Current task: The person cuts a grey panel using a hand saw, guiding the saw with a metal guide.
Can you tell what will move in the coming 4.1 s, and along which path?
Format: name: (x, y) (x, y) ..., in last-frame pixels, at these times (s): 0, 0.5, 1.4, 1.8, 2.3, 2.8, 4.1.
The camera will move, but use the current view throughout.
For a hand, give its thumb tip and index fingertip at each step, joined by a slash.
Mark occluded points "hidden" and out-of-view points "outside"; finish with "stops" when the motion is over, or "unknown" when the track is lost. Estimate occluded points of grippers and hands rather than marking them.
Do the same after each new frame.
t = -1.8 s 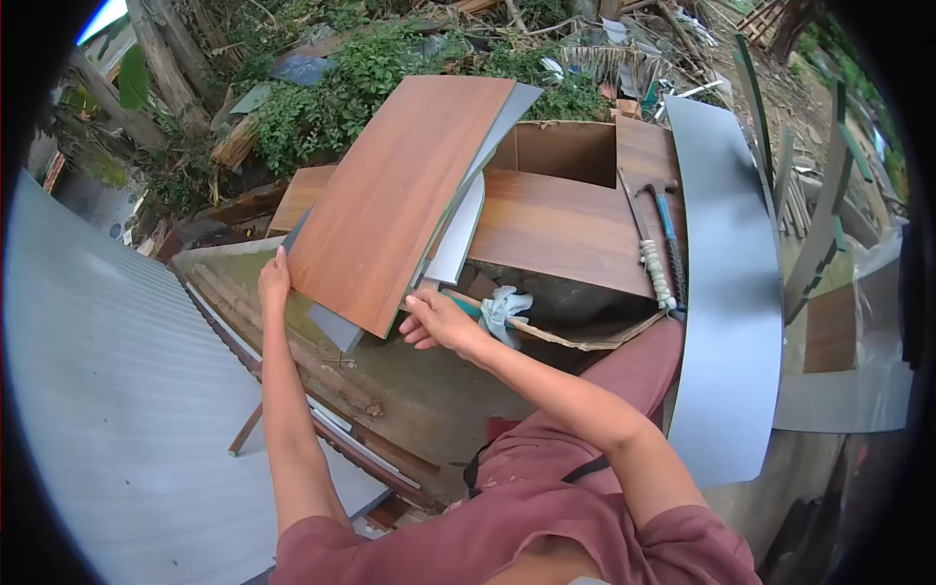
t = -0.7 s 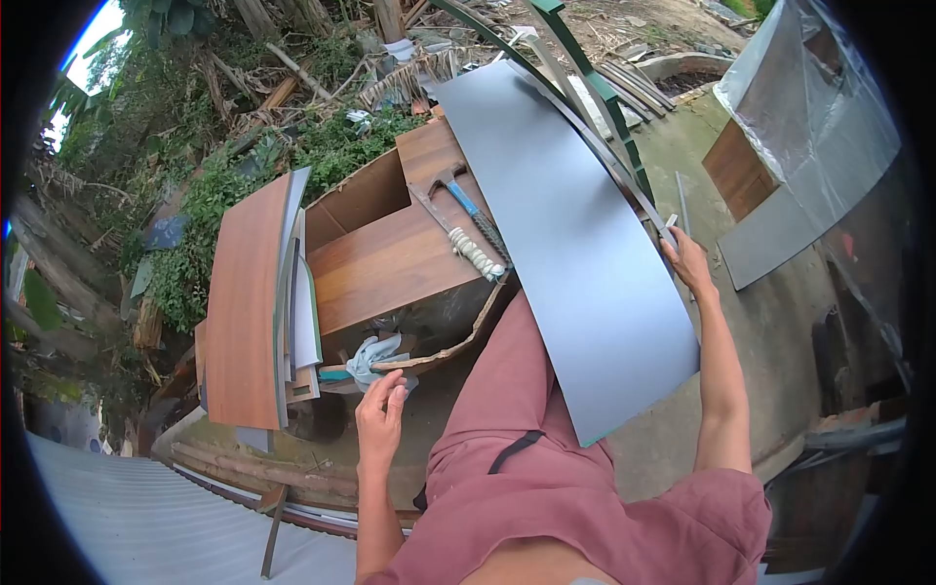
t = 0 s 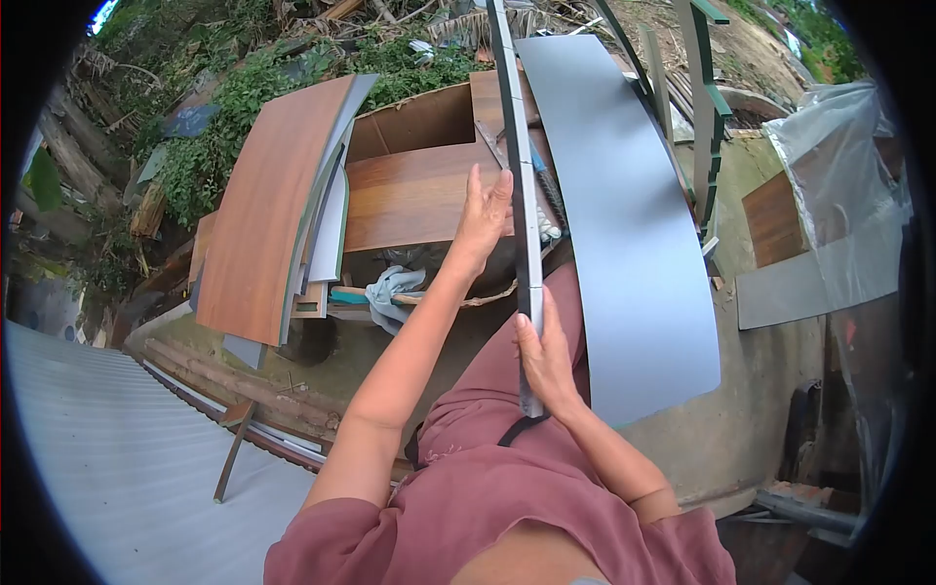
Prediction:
long narrow grey panel strip: (524, 197) (404, 274) (470, 268) (466, 241) (452, 231) (453, 226) (446, 233)
hand saw blade with cloth-wrapped handle: (538, 214) (515, 181) (674, 280) (664, 288) (548, 281) (598, 270) (567, 239)
left hand: (501, 174)/(480, 169) (414, 291)/(410, 262) (477, 275)/(469, 255) (463, 251)/(455, 239) (441, 245)/(432, 226) (493, 217)/(477, 188) (491, 202)/(473, 197)
right hand: (520, 318)/(541, 286) (526, 229)/(532, 200) (661, 337)/(674, 318) (631, 334)/(655, 304) (557, 329)/(564, 284) (603, 316)/(614, 277) (590, 272)/(579, 237)

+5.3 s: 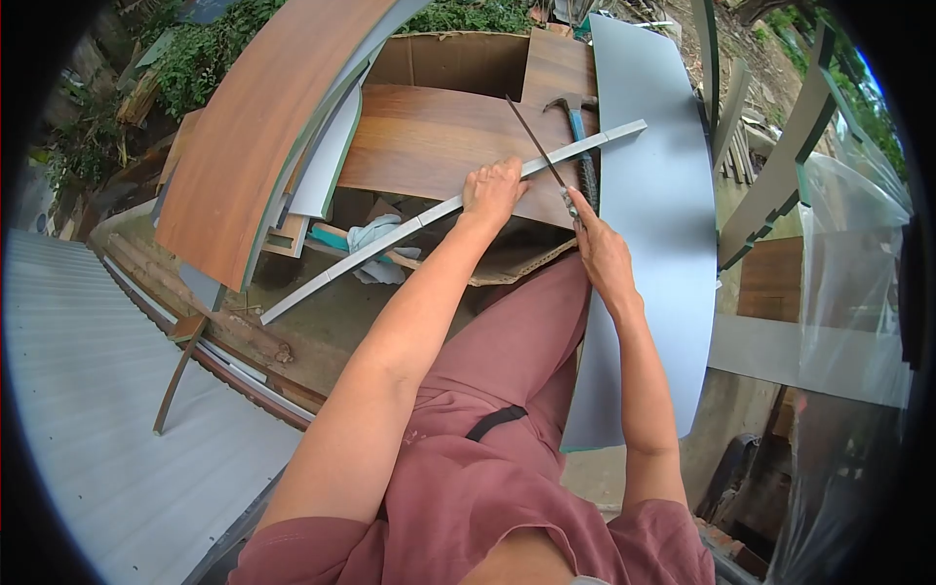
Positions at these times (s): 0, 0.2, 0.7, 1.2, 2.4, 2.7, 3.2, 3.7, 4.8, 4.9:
hand saw blade with cloth-wrapped handle: (563, 187) (606, 257) (567, 195) (550, 169) (565, 199) (574, 213) (547, 171) (555, 183) (583, 239) (573, 218)
right hand: (580, 227)/(575, 190) (619, 293)/(622, 258) (583, 235)/(579, 197) (570, 208)/(567, 172) (582, 239)/(580, 201) (590, 255)/(589, 217) (570, 212)/(564, 178) (571, 228)/(568, 190) (598, 286)/(599, 247) (592, 263)/(591, 224)

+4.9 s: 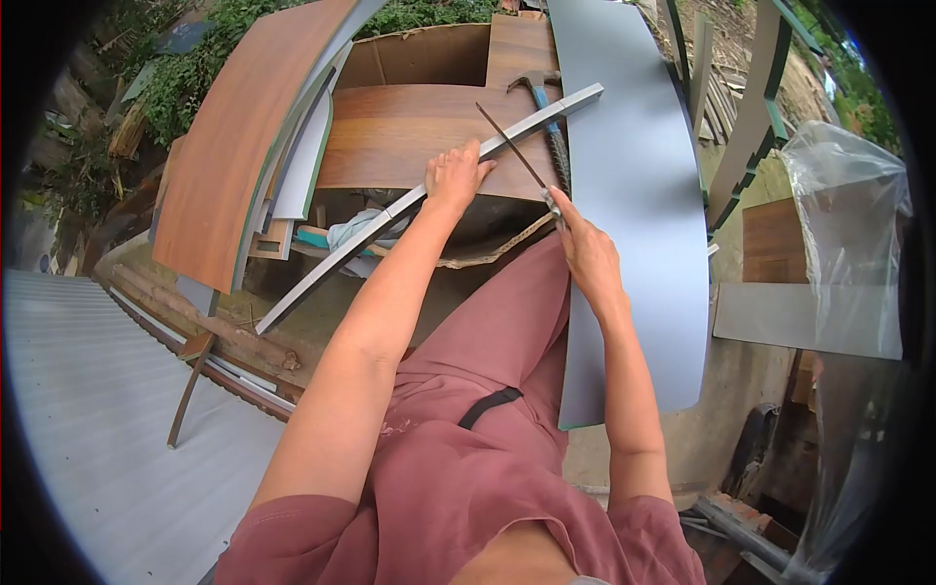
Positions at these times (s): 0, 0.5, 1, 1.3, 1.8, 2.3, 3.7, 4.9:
long narrow grey panel strip: (427, 189) (419, 191) (423, 185) (421, 184) (422, 184) (417, 190) (445, 168) (430, 179)
right hand: (566, 230)/(559, 190) (558, 244)/(558, 207) (555, 210)/(548, 181) (596, 301)/(609, 250) (570, 432)/(572, 432) (543, 458)/(539, 433) (569, 466)/(544, 465) unknown

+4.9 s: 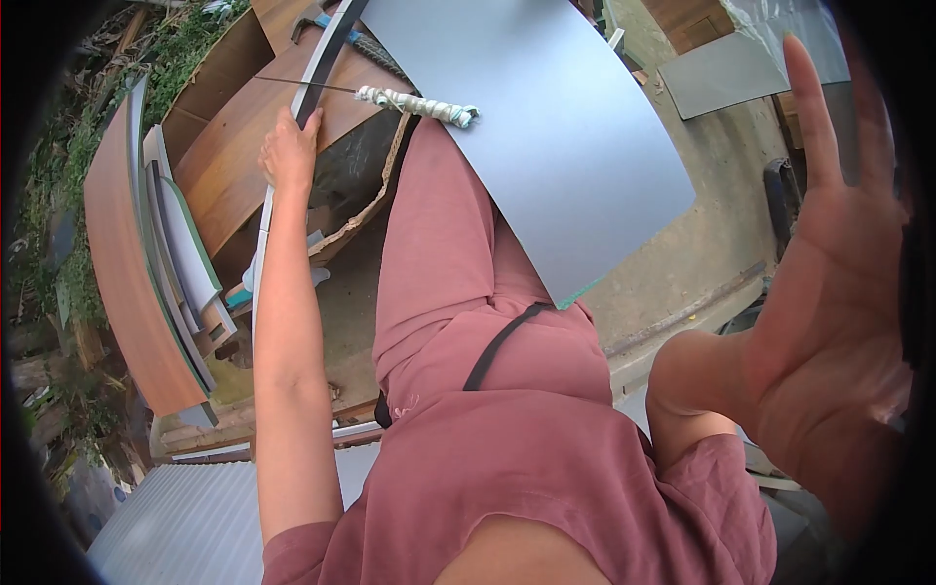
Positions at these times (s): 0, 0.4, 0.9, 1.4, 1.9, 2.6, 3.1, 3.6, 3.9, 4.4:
hand saw blade with cloth-wrapped handle: (364, 94) (364, 94) (364, 94) (364, 94) (365, 92) (395, 99) (340, 88) (324, 87) (423, 113) (387, 98)

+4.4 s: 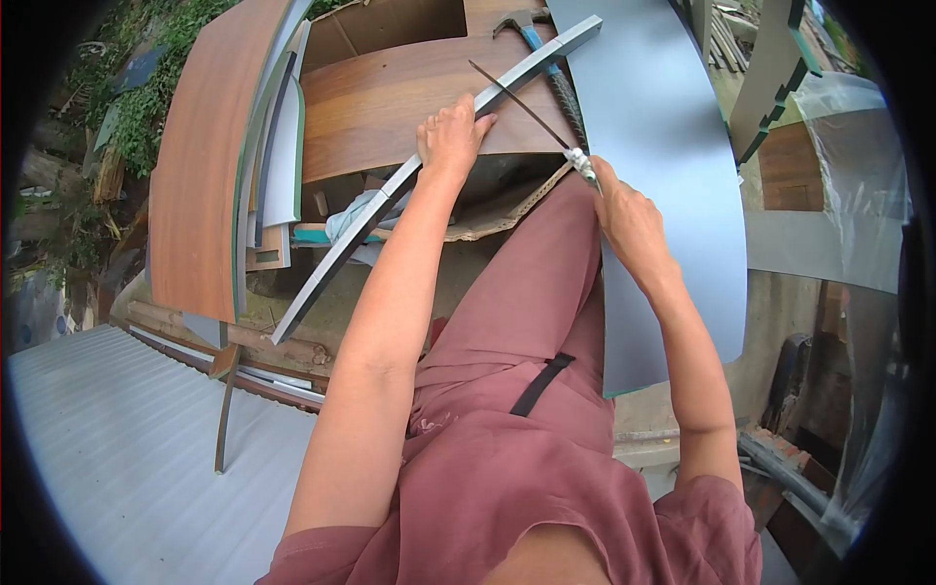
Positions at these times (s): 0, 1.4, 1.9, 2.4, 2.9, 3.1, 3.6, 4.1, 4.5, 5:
long narrow grey panel strip: (423, 159) (430, 138) (448, 116) (449, 119) (452, 102) (467, 105) (458, 88) (446, 71) (447, 78) (449, 83)
hand saw blade with cloth-wrapped handle: (570, 152) (556, 246) (539, 216) (538, 212) (512, 163) (527, 179) (507, 145) (496, 137) (514, 147) (521, 153)
left hand: (495, 119)/(465, 116) (443, 144)/(427, 134) (437, 150)/(420, 130) (419, 178)/(402, 166) (414, 172)/(393, 160) (419, 177)/(398, 162) (409, 146)/(386, 132) (405, 134)/(388, 123) stops
right hand: (599, 191)/(600, 166) (572, 304)/(587, 253) (560, 277)/(567, 225) (569, 258)/(562, 212) (554, 204)/(540, 164) (570, 229)/(551, 192) (544, 201)/(530, 167) (528, 184)/(516, 153) (553, 190)/(539, 144) (563, 199)/(540, 156)

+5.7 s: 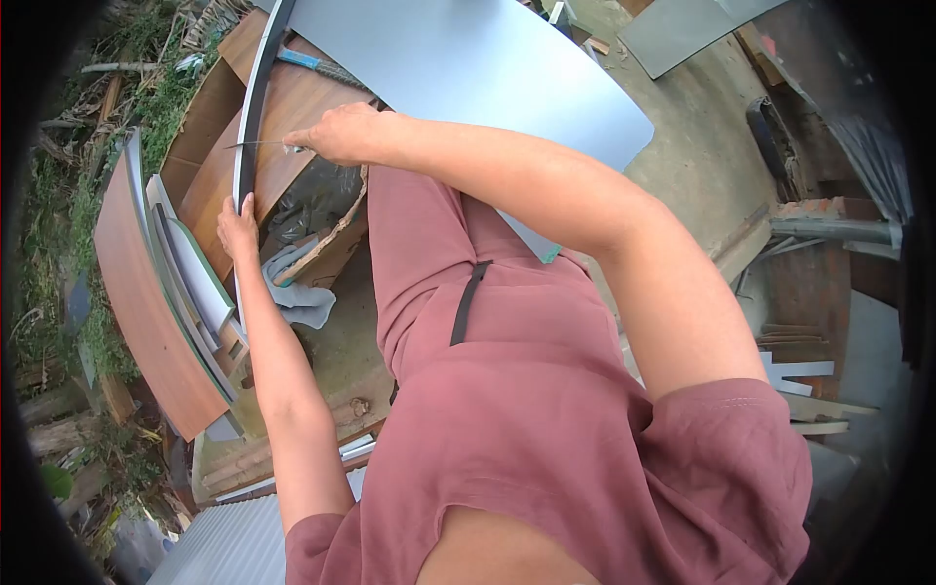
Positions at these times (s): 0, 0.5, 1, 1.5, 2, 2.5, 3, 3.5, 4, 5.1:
long narrow grey panel strip: (246, 139) (240, 132) (246, 144) (248, 183) (243, 174) (240, 176) (246, 173) (244, 175) (237, 207) (237, 207)
hand saw blade with cloth-wrapped handle: (287, 143) (303, 150) (302, 149) (293, 163) (289, 161) (302, 156) (287, 163) (270, 164) (290, 161) (297, 161)
left hand: (250, 194)/(233, 196) (248, 192)/(238, 194) (251, 197)/(235, 204) (250, 207)/(236, 211) (250, 210)/(237, 210) (248, 212)/(235, 210) (253, 210)/(239, 209) (250, 209)/(236, 207) (274, 281)/(257, 271) (436, 376)/(433, 334)
right hand: (321, 142)/(287, 140) (319, 166)/(316, 157) (336, 158)/(311, 149) (331, 168)/(299, 152) (319, 162)/(292, 146) (341, 166)/(322, 141) (322, 165)/(293, 149) (302, 164)/(278, 151) (326, 162)/(299, 148) (334, 165)/(306, 147)

